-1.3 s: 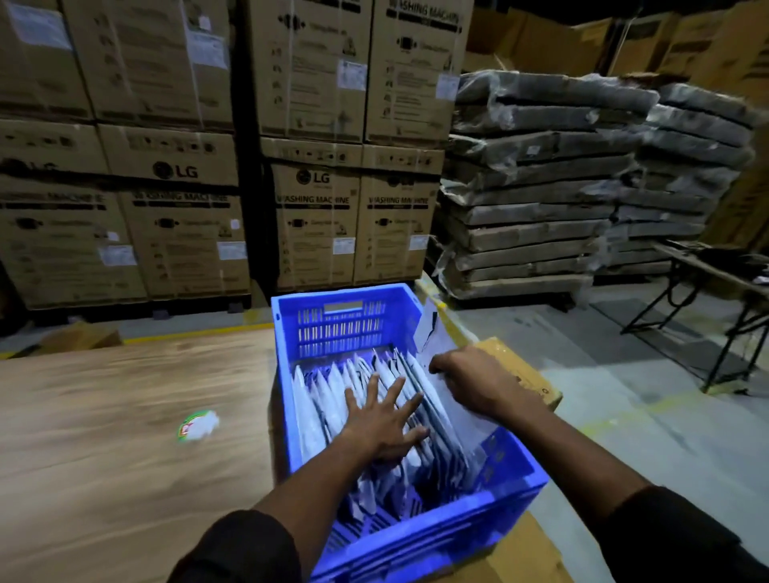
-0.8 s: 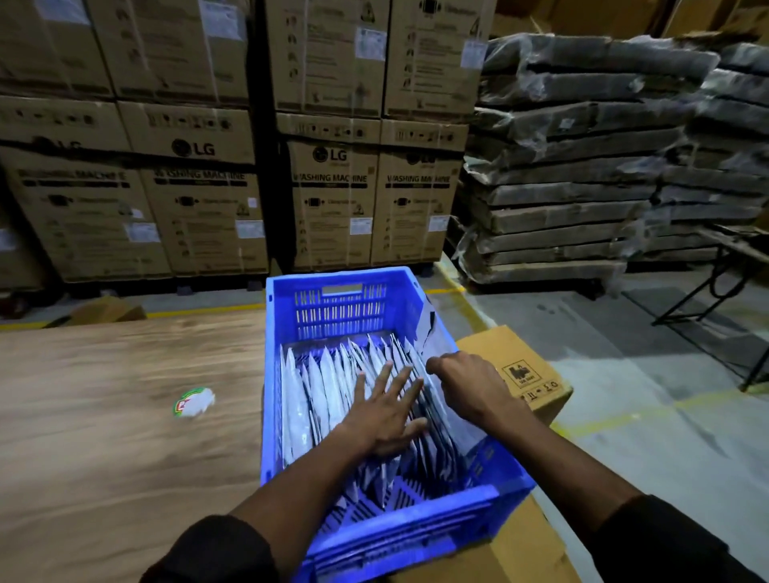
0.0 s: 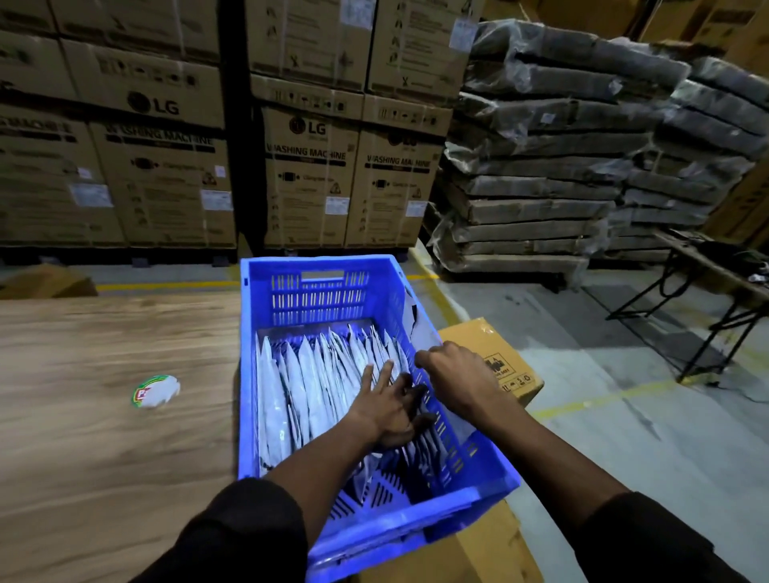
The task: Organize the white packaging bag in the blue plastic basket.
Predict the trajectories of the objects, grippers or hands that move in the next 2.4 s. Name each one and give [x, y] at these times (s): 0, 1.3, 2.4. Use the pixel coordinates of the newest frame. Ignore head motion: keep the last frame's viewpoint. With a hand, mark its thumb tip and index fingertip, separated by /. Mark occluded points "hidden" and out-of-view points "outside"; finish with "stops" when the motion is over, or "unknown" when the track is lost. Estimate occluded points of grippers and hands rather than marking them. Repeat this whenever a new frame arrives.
white packaging bag: [437, 375] [417, 403] hidden
left hand: [431, 411]/[419, 379] [402, 411]/[396, 370] [372, 399]/[325, 368]
right hand: [438, 366]/[424, 353] [400, 394]/[399, 380] [366, 384]/[380, 355]

